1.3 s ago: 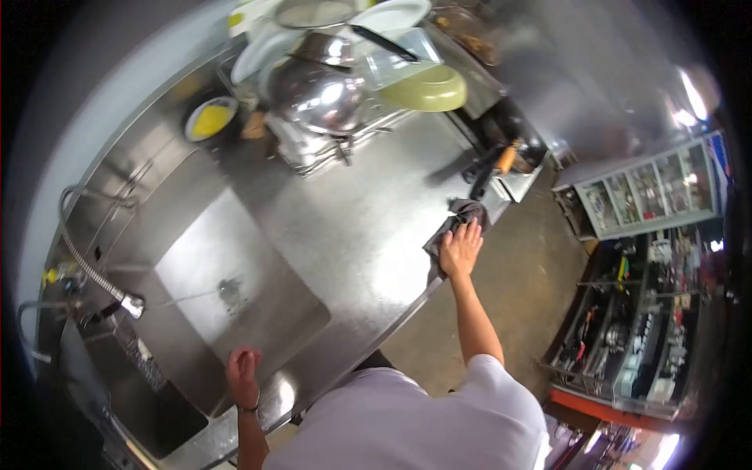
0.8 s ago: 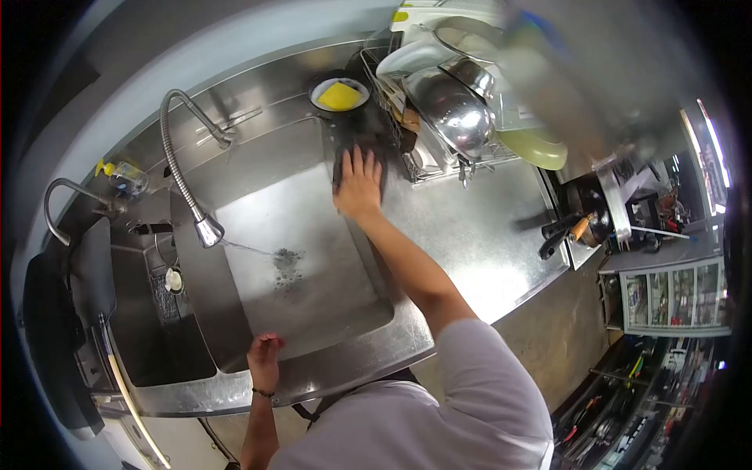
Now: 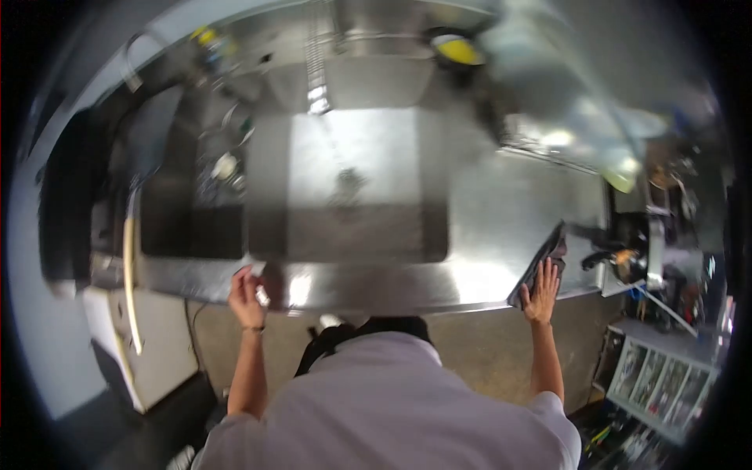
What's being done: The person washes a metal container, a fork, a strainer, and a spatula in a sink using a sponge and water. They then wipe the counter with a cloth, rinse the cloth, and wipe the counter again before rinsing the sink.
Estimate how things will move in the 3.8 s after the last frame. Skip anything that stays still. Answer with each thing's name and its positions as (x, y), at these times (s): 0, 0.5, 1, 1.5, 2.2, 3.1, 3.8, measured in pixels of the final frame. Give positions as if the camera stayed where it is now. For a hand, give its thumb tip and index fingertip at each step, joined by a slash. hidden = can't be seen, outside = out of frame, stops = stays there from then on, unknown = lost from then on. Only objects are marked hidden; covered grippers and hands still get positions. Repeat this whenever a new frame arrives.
dark gray cloth: (541, 266) (181, 282) (428, 276) (463, 183) (460, 114) stops
round metal drain cover: (348, 181) (348, 181) (348, 181) (348, 181) (346, 180) hidden (382, 127)
left hand: (248, 277)/(251, 270) (253, 375)/(255, 374) (242, 373)/(246, 372) (222, 286)/(219, 280) (224, 270)/(213, 266) stops
right hand: (520, 285)/(538, 261) (181, 301)/(171, 286) (426, 314)/(417, 293) (443, 200)/(447, 175) (345, 196)/(358, 186) (365, 180)/(364, 175) (308, 234)/(302, 229)

